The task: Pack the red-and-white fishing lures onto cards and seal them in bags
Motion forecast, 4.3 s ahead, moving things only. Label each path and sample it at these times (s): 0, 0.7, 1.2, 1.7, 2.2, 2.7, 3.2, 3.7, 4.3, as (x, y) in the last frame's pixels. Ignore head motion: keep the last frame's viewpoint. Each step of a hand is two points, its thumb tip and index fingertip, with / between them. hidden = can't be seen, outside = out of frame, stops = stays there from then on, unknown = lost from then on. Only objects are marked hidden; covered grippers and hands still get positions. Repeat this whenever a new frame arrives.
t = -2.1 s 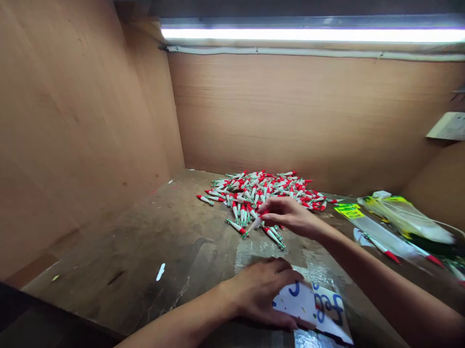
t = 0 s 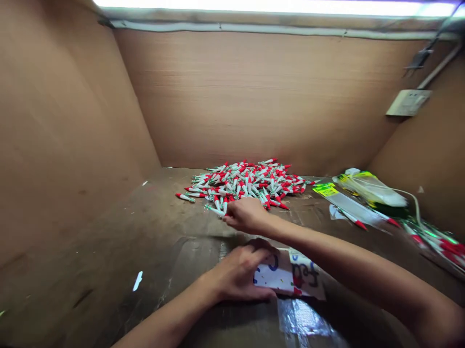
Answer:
white card sleeve with blue lettering: (282, 272) (280, 259) (284, 264) (283, 268) (280, 258) (278, 249) (284, 260) (284, 263) (289, 263)
red-and-white fishing lure: (297, 291) (301, 274) (296, 280) (295, 285) (293, 272) (289, 262) (298, 276) (298, 280) (303, 280)
red-and-white fishing lure: (297, 282) (303, 265) (298, 271) (296, 276) (292, 263) (292, 252) (301, 266) (300, 271) (306, 270)
red-and-white fishing lure: (217, 212) (292, 254) (292, 263) (292, 267) (289, 256) (283, 247) (291, 260) (293, 265) (298, 264)
red-and-white fishing lure: hidden hidden hidden (268, 174) (295, 205) (303, 233) (294, 252) (295, 258) (300, 255)
red-and-white fishing lure: (353, 219) (353, 219) (353, 219) (353, 219) (353, 219) (353, 219) (341, 217) (328, 214) (294, 249)
left hand: (276, 302)/(281, 257) (277, 278)/(281, 245) (272, 290)/(281, 248) (270, 297)/(281, 252) (268, 285)/(277, 242) (269, 269)/(274, 234) (269, 278)/(280, 247) (270, 286)/(282, 250) (277, 286)/(286, 250)
right hand: (229, 217)/(234, 217) (297, 256)/(295, 259) (283, 200)/(284, 200) (267, 175)/(273, 176) (304, 204)/(302, 201) (319, 236)/(315, 233) (327, 213)/(323, 213) (335, 220)/(334, 222) (294, 252)/(290, 246)

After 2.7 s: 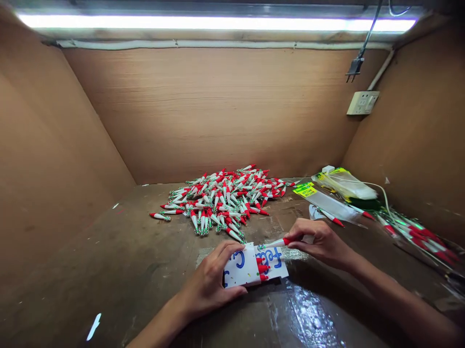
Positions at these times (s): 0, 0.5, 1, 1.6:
white card sleeve with blue lettering: (251, 266) (259, 277) (258, 280) (263, 280)
red-and-white fishing lure: (263, 278) (273, 292) (272, 297) (277, 297)
red-and-white fishing lure: (262, 269) (272, 282) (271, 288) (277, 287)
red-and-white fishing lure: (260, 261) (271, 273) (269, 281) (275, 277)
red-and-white fishing lure: (276, 244) (269, 266) (269, 272) (273, 269)
red-and-white fishing lure: (330, 217) (317, 217) (304, 218) (271, 261)
left hand: (243, 289)/(246, 249) (244, 299)/(254, 262) (244, 309)/(255, 266) (251, 308)/(259, 265)
right hand: (291, 246)/(288, 242) (302, 217)/(300, 217) (310, 224)/(310, 226) (271, 264)/(266, 258)

